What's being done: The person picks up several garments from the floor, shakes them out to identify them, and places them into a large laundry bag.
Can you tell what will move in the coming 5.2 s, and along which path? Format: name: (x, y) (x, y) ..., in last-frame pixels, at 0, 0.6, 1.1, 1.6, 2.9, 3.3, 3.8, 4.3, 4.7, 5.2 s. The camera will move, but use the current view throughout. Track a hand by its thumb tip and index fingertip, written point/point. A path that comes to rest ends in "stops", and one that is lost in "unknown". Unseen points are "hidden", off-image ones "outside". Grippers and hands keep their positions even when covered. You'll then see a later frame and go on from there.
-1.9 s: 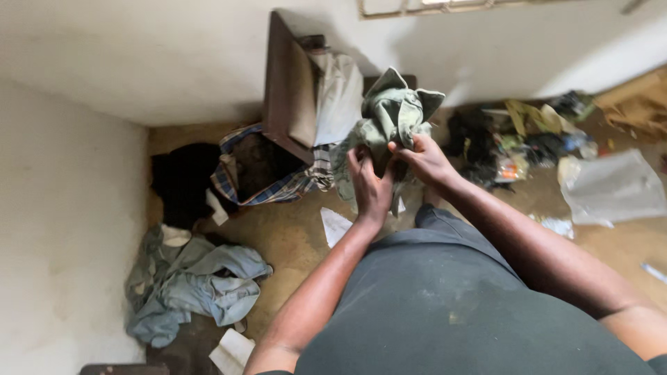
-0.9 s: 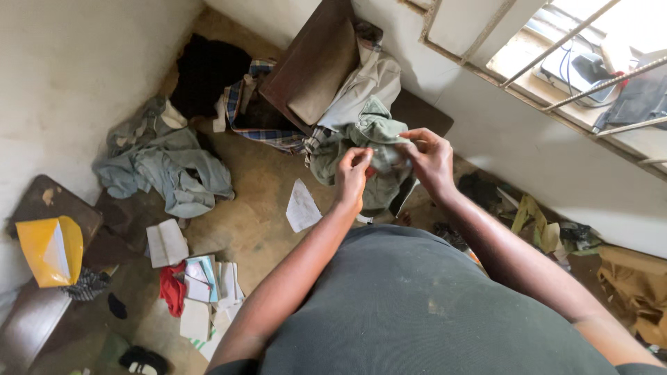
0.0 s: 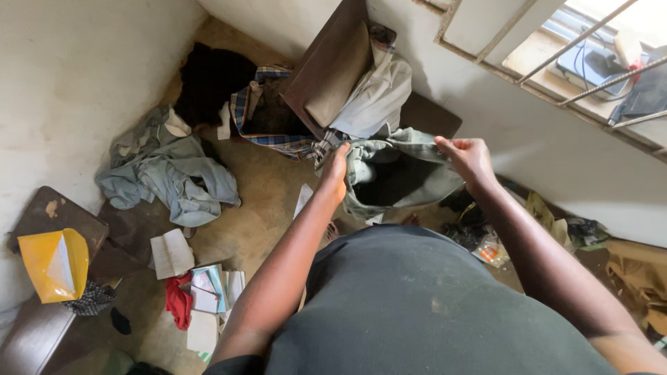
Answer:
olive green collared shirt: (396, 175) (394, 182) (395, 194) (398, 200) (396, 184) (393, 186) (389, 184) (385, 175) (391, 179) (394, 182)
left hand: (344, 142)/(352, 144) (380, 167)/(389, 161) (391, 173)/(383, 171) (394, 178)/(394, 174) (382, 193)/(378, 190) (365, 166)/(360, 171) (350, 149)/(341, 154) (383, 167)/(393, 161) (390, 175)/(398, 167) (385, 184)/(389, 173)
right hand: (437, 140)/(441, 154) (412, 157)/(420, 151) (405, 181)/(406, 171) (403, 190)/(410, 179) (431, 163)/(433, 151) (412, 190)/(424, 175) (424, 187)/(427, 187) (401, 167)/(402, 157) (405, 187)/(412, 164) (414, 179)/(416, 168)

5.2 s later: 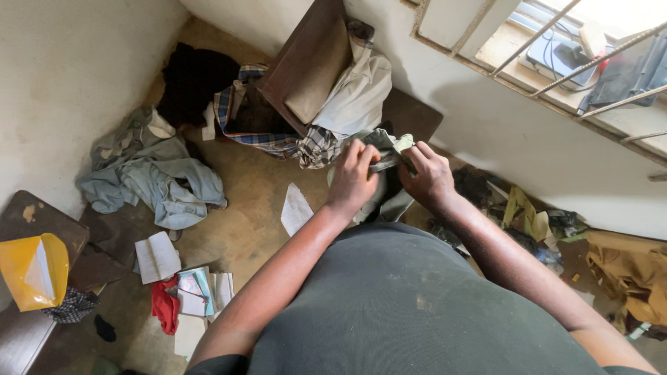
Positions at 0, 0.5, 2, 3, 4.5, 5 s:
olive green collared shirt: (381, 169) (369, 153) (377, 157) (373, 167) (374, 160) (369, 158)
left hand: (373, 171)/(376, 161) (346, 124)/(331, 138) (371, 156)/(372, 149) (338, 176)/(340, 165) (379, 173)/(383, 165) (377, 185)/(391, 161)
right hand: (401, 165)/(402, 154) (396, 115)/(402, 103) (386, 162)/(389, 142) (397, 146)/(401, 132) (391, 175)/(396, 159) (389, 186)/(392, 172)

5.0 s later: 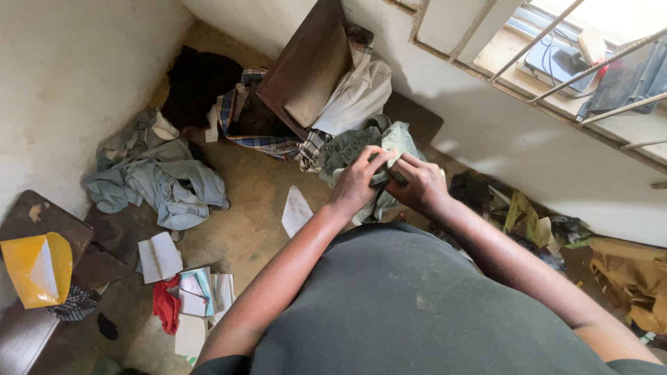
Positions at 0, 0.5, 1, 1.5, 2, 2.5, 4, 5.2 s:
olive green collared shirt: (370, 154) (368, 169) (351, 176) (365, 178) (385, 186) (402, 208) (347, 256) (307, 246)
left hand: (377, 181)/(392, 157) (383, 211)/(397, 209) (293, 143)/(300, 161) (312, 139)/(325, 133) (365, 162)/(379, 143) (377, 201)/(359, 168) (324, 234)/(329, 230) (240, 236)/(241, 226)
right hand: (390, 183)/(393, 169) (385, 153)/(384, 160) (384, 222)/(379, 224) (427, 219)/(423, 213) (403, 161)/(406, 142) (416, 173)/(409, 160) (372, 276)/(360, 232) (385, 227)/(392, 213)

